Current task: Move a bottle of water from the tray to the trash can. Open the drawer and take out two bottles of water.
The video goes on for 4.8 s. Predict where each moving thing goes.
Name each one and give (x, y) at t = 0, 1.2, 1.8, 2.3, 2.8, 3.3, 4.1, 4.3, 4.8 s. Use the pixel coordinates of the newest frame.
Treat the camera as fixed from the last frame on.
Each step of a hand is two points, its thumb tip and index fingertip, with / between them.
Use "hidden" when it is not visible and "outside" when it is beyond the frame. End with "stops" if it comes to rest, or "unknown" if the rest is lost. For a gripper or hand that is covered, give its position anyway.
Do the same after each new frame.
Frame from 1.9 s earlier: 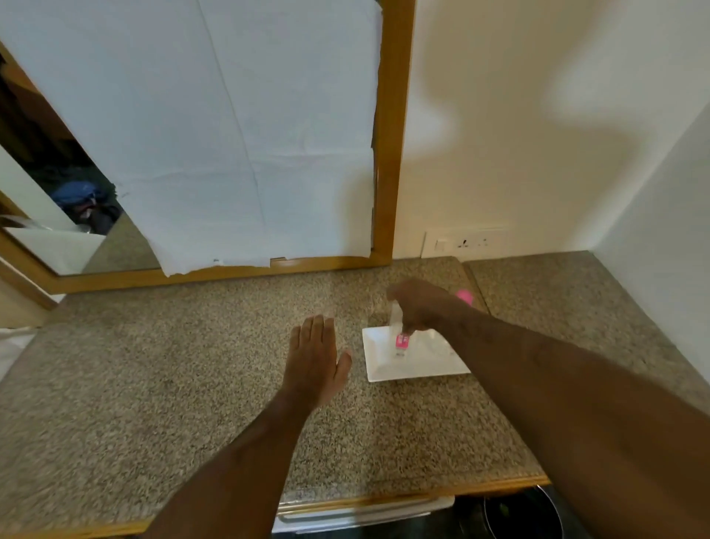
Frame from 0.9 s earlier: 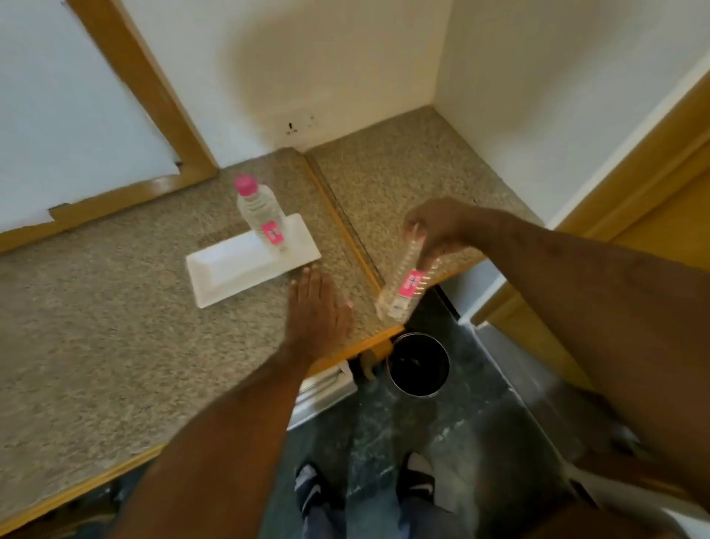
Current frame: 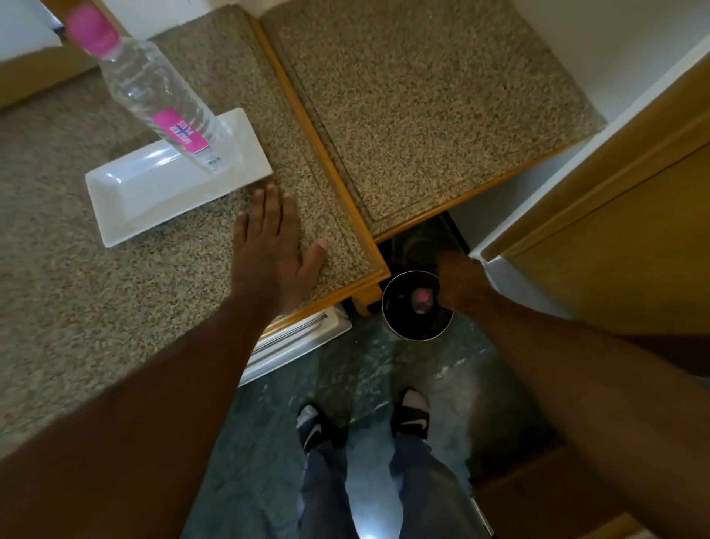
white mini fridge door: (297, 346) (297, 346) (295, 340) (294, 338) (290, 340) (293, 350) (307, 371) (314, 380) (326, 409)
left hand: (319, 240)/(286, 197) (173, 431)/(159, 405) (196, 411)/(181, 392) (194, 407)/(182, 387) (191, 409)/(182, 387) (204, 434)/(193, 414) (236, 468)/(222, 447) (252, 491)/(236, 465) outside/(278, 498)
right hand: (436, 295)/(441, 260) (223, 399)/(229, 372) (213, 395)/(222, 371) (219, 392)/(225, 369) (221, 394)/(224, 370) (233, 414)/(232, 389) (255, 443)/(250, 413) (257, 454)/(261, 424) (270, 471)/(293, 444)

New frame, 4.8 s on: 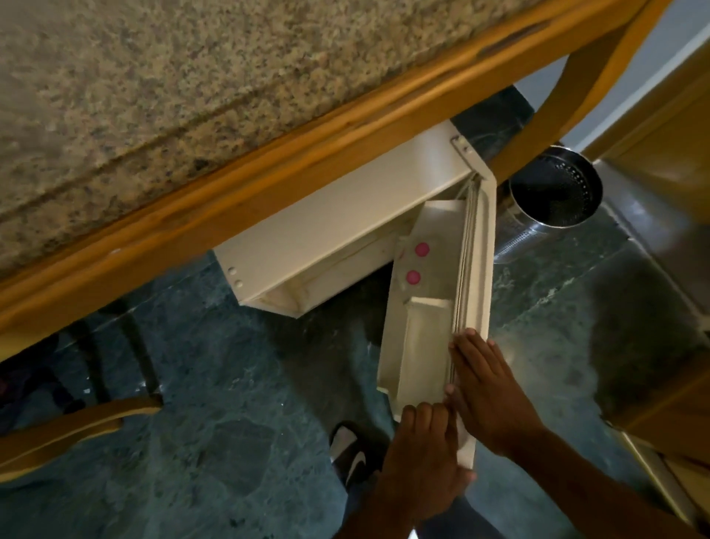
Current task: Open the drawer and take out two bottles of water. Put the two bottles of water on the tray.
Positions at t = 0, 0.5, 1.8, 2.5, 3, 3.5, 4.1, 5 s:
white mini fridge door: (473, 311) (503, 300) (514, 319) (514, 319) (514, 319) (511, 335) (453, 328) (388, 271)
clear water bottle with pink cap and label: (422, 250) (422, 250) (425, 247) (561, 255) (694, 260) (591, 307) (530, 300) (414, 308)
clear water bottle with pink cap and label: (413, 278) (413, 278) (420, 284) (574, 326) (699, 341) (570, 375) (519, 381) (473, 318)
left hand: (476, 490)/(448, 423) (386, 302)/(392, 289) (413, 251)/(415, 251) (494, 253)/(536, 236) (645, 247)/(670, 238) (559, 313)/(570, 306) (504, 309)/(515, 301) (390, 337)/(402, 316)
right hand: (446, 378)/(455, 348) (473, 343)/(484, 329) (414, 290)/(423, 285) (614, 351)/(604, 308) outside (573, 418)/(564, 386) (518, 417)/(514, 379) (484, 335)/(476, 311)

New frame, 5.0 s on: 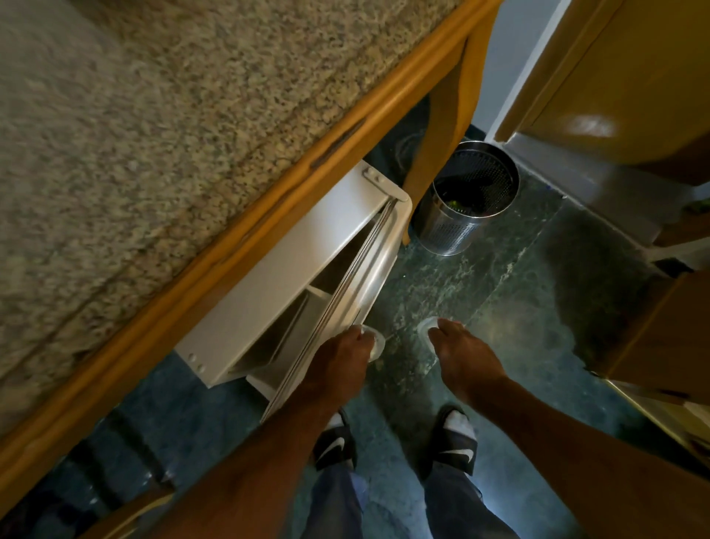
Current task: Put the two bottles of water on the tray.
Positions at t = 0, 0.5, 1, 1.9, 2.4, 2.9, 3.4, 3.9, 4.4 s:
white mini fridge door: (346, 306) (329, 302) (328, 305) (328, 305) (328, 305) hidden hidden hidden hidden
clear water bottle with pink cap and label: (373, 342) (311, 350) (328, 334) hidden hidden hidden hidden hidden hidden
clear water bottle with pink cap and label: (429, 333) (352, 297) (361, 292) hidden hidden hidden hidden outside outside
left hand: (360, 374)/(365, 351) (304, 368)/(311, 351) (309, 342)/(317, 320) unknown
right hand: (442, 349)/(430, 326) (366, 305)/(361, 289) (373, 298)/(360, 278) unknown

